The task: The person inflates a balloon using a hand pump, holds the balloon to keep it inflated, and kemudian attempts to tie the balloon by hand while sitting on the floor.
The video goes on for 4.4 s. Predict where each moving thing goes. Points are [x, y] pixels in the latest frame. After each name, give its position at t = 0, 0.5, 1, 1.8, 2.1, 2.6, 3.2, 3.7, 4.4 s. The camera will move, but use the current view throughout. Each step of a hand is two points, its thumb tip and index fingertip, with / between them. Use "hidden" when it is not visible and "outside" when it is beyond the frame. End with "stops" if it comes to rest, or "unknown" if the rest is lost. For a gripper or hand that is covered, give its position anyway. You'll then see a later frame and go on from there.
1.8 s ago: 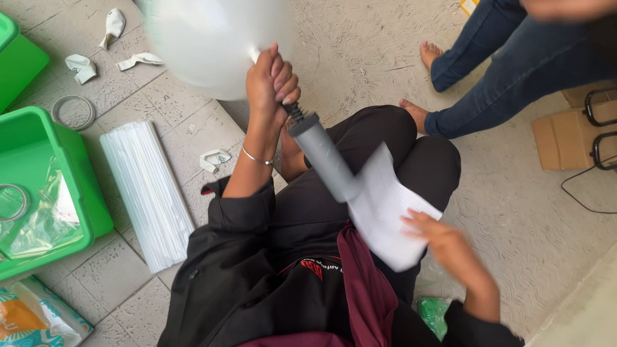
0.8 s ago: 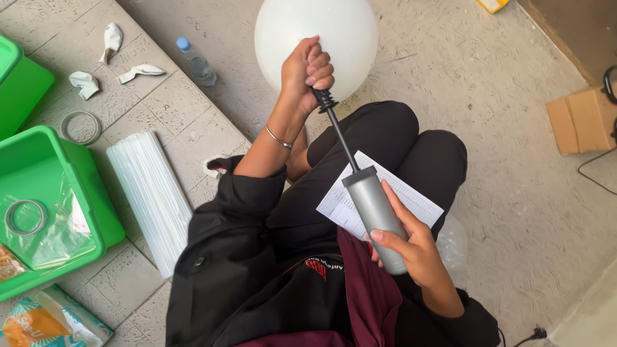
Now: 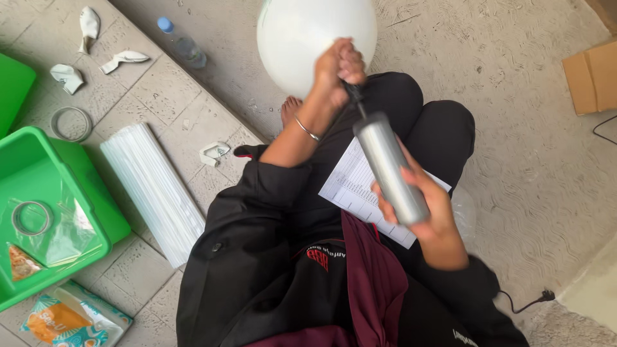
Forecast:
white balloon with green print: [316, 37] [285, 30] [312, 39] [454, 45] [404, 27] [374, 12] outside [500, 30] [469, 25]
gray hand pump: [386, 159] [399, 173] [401, 188] [406, 213] [412, 224] [405, 239] [411, 210] hidden hidden
left hand: [347, 38]/[339, 54] [352, 33]/[343, 53] [350, 42]/[342, 62] [438, 96]/[418, 128] [447, 109]/[438, 135] [415, 114]/[419, 141] [409, 60]/[393, 86] [426, 137]/[414, 144] [518, 181]/[565, 173]
right hand: [409, 172]/[389, 138] [427, 186]/[394, 167] [427, 197]/[393, 180] [427, 154]/[392, 163] [427, 171]/[398, 180] [404, 200]/[400, 213] [406, 196]/[401, 209] [438, 131]/[427, 123] [489, 161]/[495, 156]

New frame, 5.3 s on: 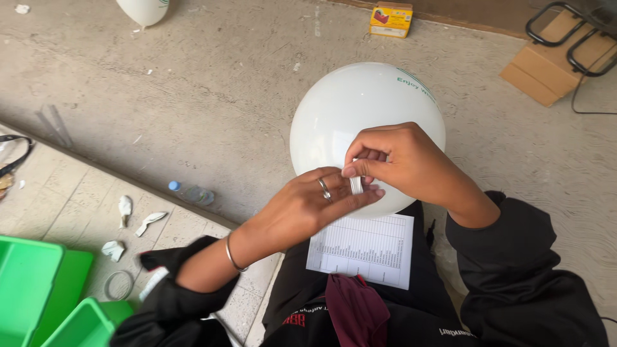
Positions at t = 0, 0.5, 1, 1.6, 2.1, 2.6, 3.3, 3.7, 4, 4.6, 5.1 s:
white balloon with green print: [367, 135] [352, 137] [352, 143] [349, 151] [159, 129] [159, 129] [159, 129] [159, 129] [159, 129] hidden hidden
left hand: [340, 204]/[376, 189] [317, 194]/[323, 182] [329, 223]/[322, 217] [340, 205]/[336, 165] [280, 166]/[286, 169] [265, 198]/[273, 198] [236, 174]/[244, 182] [265, 175]/[271, 171] [299, 196]/[280, 191] [284, 198]/[281, 194] [283, 201]/[278, 194]
right hand: [351, 165]/[354, 163] [322, 166]/[321, 167] [347, 175]/[346, 173] [364, 192]/[367, 189] [415, 156]/[420, 166] [439, 177]/[438, 178] [431, 150]/[417, 152] [382, 171]/[379, 170] [391, 156]/[382, 160] stops

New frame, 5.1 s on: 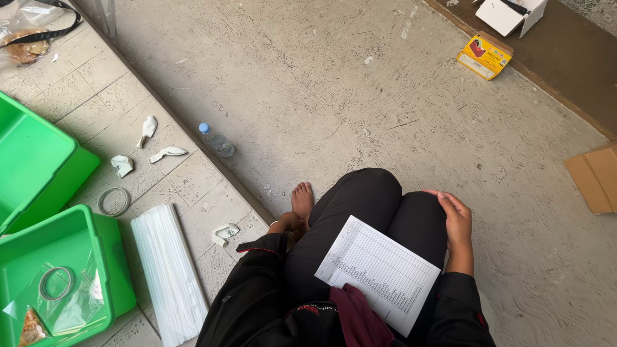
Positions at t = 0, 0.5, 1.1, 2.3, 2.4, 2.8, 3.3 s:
printed sheet of paper: [379, 274] [379, 274] [379, 274] outside outside outside outside
left hand: [308, 188]/[305, 179] [308, 186]/[306, 180] [307, 186]/[305, 180] [303, 203]/[294, 203] [308, 206]/[297, 207] [317, 198]/[302, 203] [351, 167]/[353, 157]
right hand: [440, 193]/[428, 191] [440, 194]/[427, 193] [438, 195]/[425, 193] outside outside outside [447, 299]/[480, 295]

